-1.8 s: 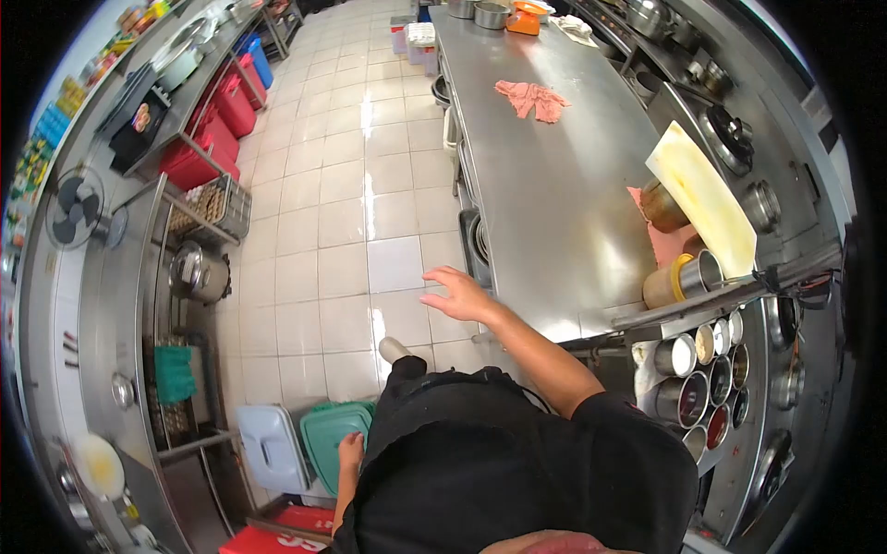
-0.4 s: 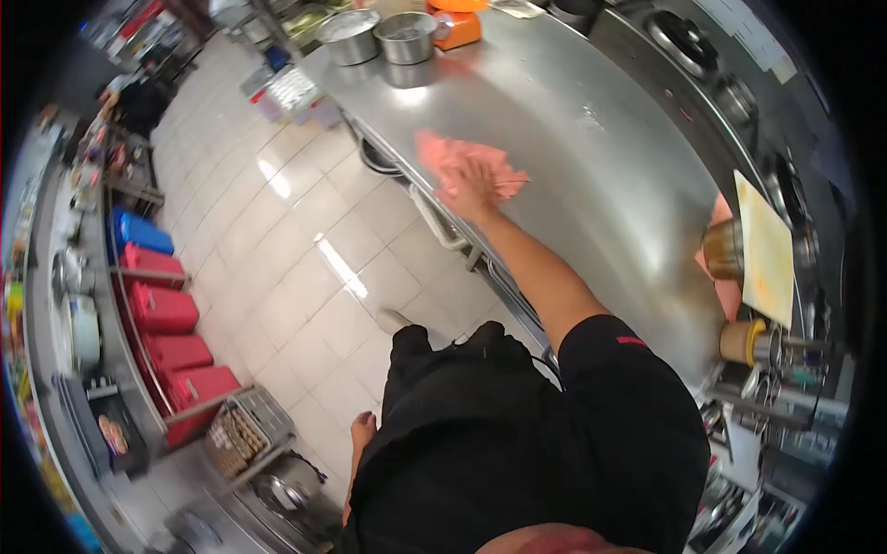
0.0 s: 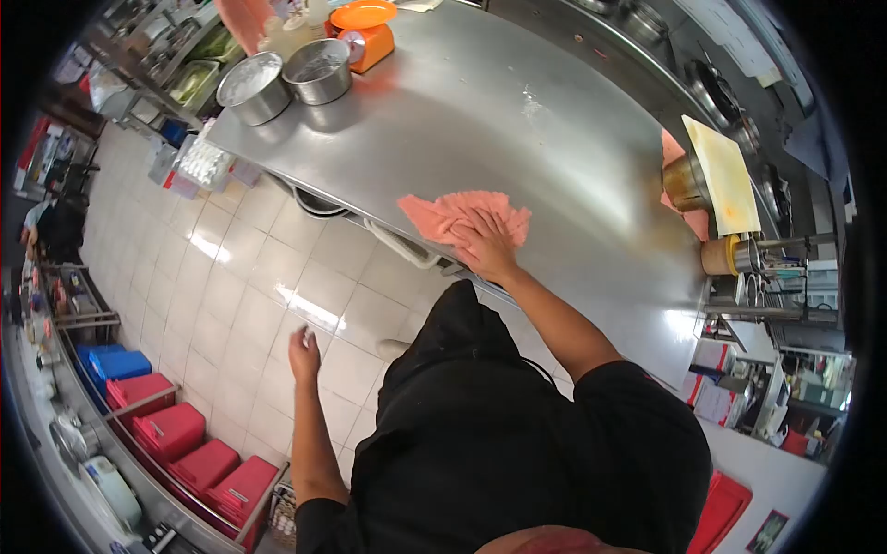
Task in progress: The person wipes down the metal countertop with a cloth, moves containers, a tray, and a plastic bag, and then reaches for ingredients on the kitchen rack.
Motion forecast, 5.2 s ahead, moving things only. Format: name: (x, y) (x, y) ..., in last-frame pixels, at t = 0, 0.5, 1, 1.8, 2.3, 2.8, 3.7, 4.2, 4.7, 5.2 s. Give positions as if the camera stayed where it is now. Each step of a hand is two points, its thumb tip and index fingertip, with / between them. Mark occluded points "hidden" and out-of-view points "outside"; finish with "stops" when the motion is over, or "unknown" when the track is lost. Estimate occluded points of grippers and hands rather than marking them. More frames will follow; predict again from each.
pink cleaning cloth: (464, 220) (498, 94) (557, 54) (552, 122) (606, 88) (577, 91) (658, 285) (492, 43) (540, 51) (487, 55)
left hand: (311, 335)/(305, 326) (357, 149)/(352, 133) (368, 137)/(357, 123) (371, 138)/(361, 124) (373, 137)/(359, 125) (372, 140)/(359, 126) (374, 139)/(363, 125) (368, 138)/(358, 124) stops
right hand: (459, 250)/(460, 230) (505, 111)/(503, 100) (534, 36)/(532, 42) (543, 195)/(550, 186) (586, 61)/(591, 59) (581, 72)/(583, 75) (660, 286)/(656, 292) (472, 146)/(462, 137) (525, 33)/(520, 33) (487, 87)/(485, 82)

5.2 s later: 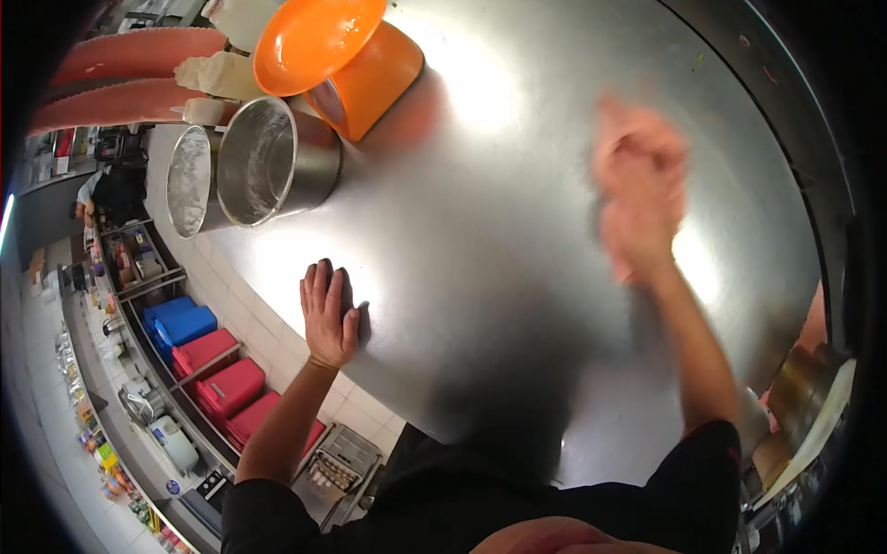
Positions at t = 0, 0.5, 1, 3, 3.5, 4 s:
pink cleaning cloth: (638, 173) (541, 83) (792, 238) hidden (710, 252) (754, 231)
right hand: (615, 179)/(615, 160) (503, 79)/(496, 67) (771, 200)/(775, 202) unknown

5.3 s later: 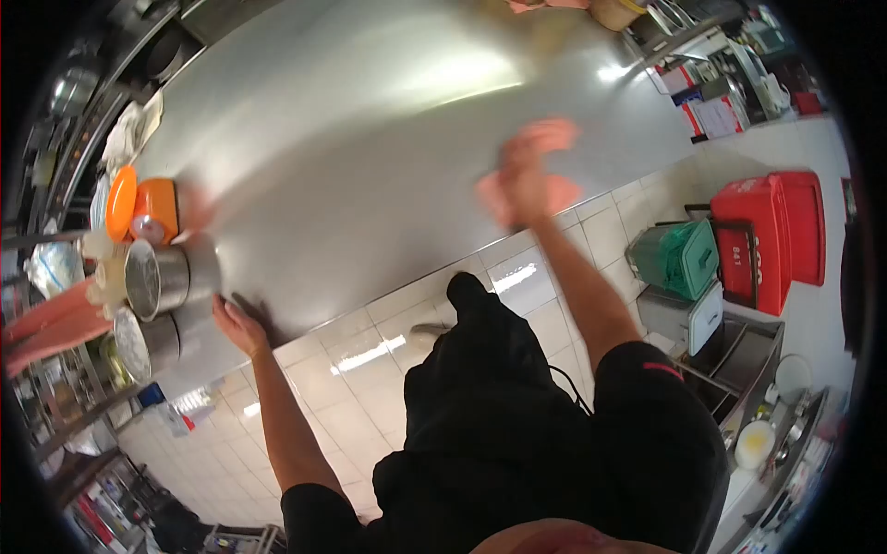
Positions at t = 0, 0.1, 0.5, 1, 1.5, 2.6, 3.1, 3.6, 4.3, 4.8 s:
pink cleaning cloth: (528, 173) (447, 209) (502, 172) (658, 128) (385, 157) (305, 232) stops
wide metal pot of flour: (144, 345) (144, 345) (144, 345) (144, 345) (144, 345) (159, 316) (190, 277) (228, 436) (274, 416) (298, 412)
small deep metal pot: (157, 278) (157, 278) (157, 278) (157, 278) (157, 278) (225, 146) (254, 136) stops
rectangular metal tray: hidden hidden hidden hidden hidden hidden hidden (227, 386) (247, 330) (237, 363)
left hand: (228, 304)/(216, 294) (230, 302)/(217, 293) (236, 291)/(218, 290) (238, 287)/(220, 292) (182, 337)/(178, 336) (164, 358)/(165, 366) (179, 327)/(183, 328) (234, 470)/(234, 468) (283, 439)/(286, 445) (306, 436)/(309, 440)
right hand: (532, 177)/(532, 156) (425, 230)/(422, 208) (523, 159)/(512, 136) (652, 117)/(651, 108) (377, 206)/(350, 188) (219, 186)/(230, 163) (253, 173)/(258, 139) (273, 410)/(272, 398) (283, 323)/(272, 311) (285, 355)/(266, 347)

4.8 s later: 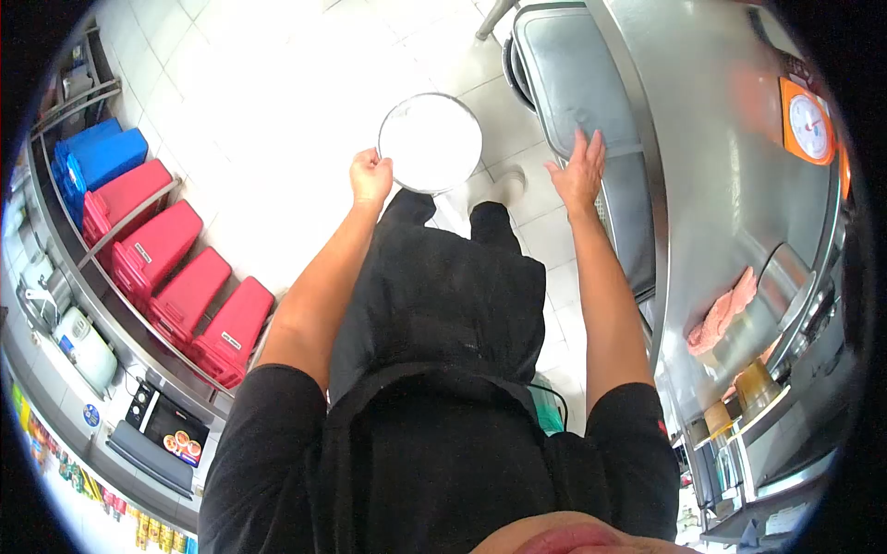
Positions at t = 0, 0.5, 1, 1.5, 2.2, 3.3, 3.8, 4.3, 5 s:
wide metal pot of flour: (430, 143) (426, 154) (403, 143) (471, 89) (538, 63) hidden hidden (589, 49) (589, 49)
small deep metal pot: (786, 280) (786, 280) (786, 280) (786, 280) (786, 280) (786, 280) (789, 286) (643, 250) (628, 139)
rectangular metal tray: (575, 80) (575, 73) (534, 129) (590, 317) (579, 320) (483, 206) (378, 158) (345, 166) (365, 166)
left hand: (384, 161)/(378, 171) (381, 175)/(376, 183) (361, 167)/(360, 175) (424, 97)/(423, 105) (510, 57)/(509, 62) (374, 159)/(386, 144) (295, 214)/(299, 184) (271, 234)/(272, 202) (259, 257)/(260, 212)
right hand: (560, 155)/(579, 129) (567, 156)/(568, 115) (583, 351)/(597, 325) (611, 412)/(612, 391) (576, 396)/(577, 400) (538, 292)/(539, 278) (777, 304)/(784, 325) (632, 341)/(663, 329) (595, 189)/(616, 186)

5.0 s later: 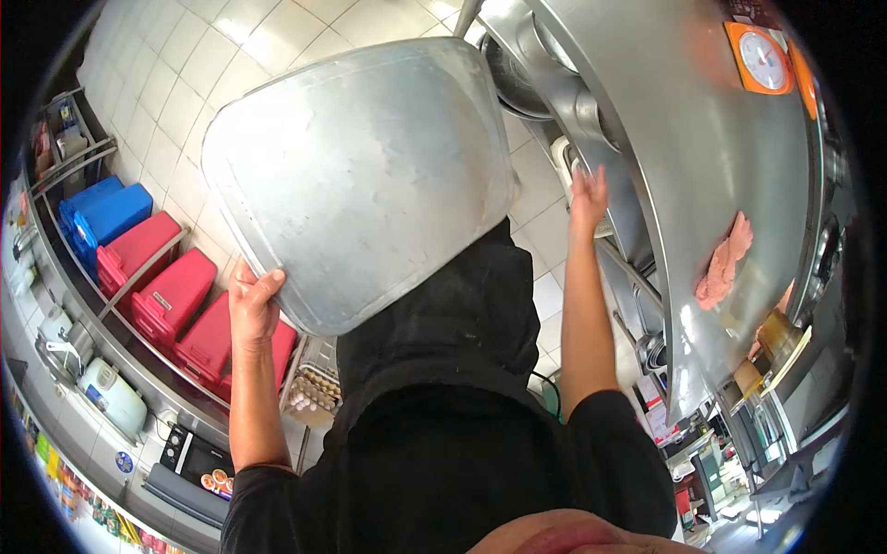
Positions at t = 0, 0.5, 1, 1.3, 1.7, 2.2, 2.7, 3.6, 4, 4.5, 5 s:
pink cleaning cloth: (723, 262) (723, 262) (723, 262) (723, 262) (735, 212) outside (490, 109) (487, 103) (559, 132) (501, 123) (480, 132)
rectangular metal tray: (360, 180) (488, 134) (528, 97) (531, 89) (535, 75) (541, 56) stops
stacked dark round basins: (513, 80) (513, 80) (513, 80) (513, 80) (513, 80) (513, 80) (513, 80) (491, 70) (496, 71) (500, 66) (499, 51)
left hand: (279, 270)/(275, 234) (396, 142)/(398, 115) (514, 42)/(502, 32) (526, 14)/(522, 6) (471, 49)/(452, 44) (401, 221)/(393, 215) (408, 147)/(410, 148) (460, 77)/(476, 82) (487, 85)/(488, 83) (495, 78)/(498, 76) (451, 103)/(450, 99)
right hand: (576, 171)/(596, 165) (609, 200)/(602, 196) (637, 181)/(631, 179) (620, 294)/(633, 262) (740, 166)/(747, 170) outside (479, 68)/(476, 69) (483, 107)/(485, 104) (537, 120)/(535, 117) (518, 109)/(518, 102) (491, 121)/(484, 116)

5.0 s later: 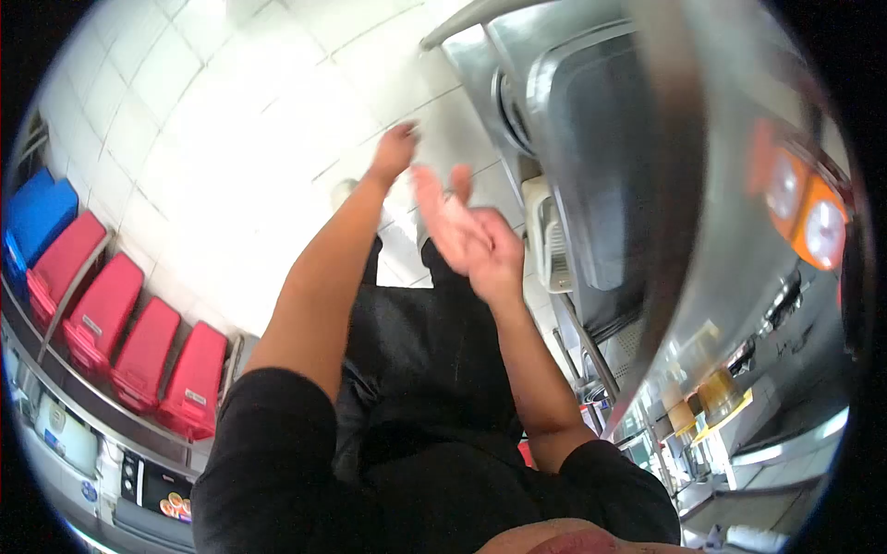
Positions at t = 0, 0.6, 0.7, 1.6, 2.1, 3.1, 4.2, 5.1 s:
pink cleaning cloth: (452, 222) (768, 275) (792, 255) (793, 320) (780, 343) (780, 343) (780, 343) (800, 256)
left hand: (414, 137)/(413, 127) (226, 291)/(227, 277) (222, 278)/(220, 261) unknown
right hand: (474, 231)/(465, 218) (784, 289)/(813, 284) (803, 231)/(826, 242) (786, 325)/(808, 310) (842, 308)/(838, 286) (762, 341)/(771, 339) unknown

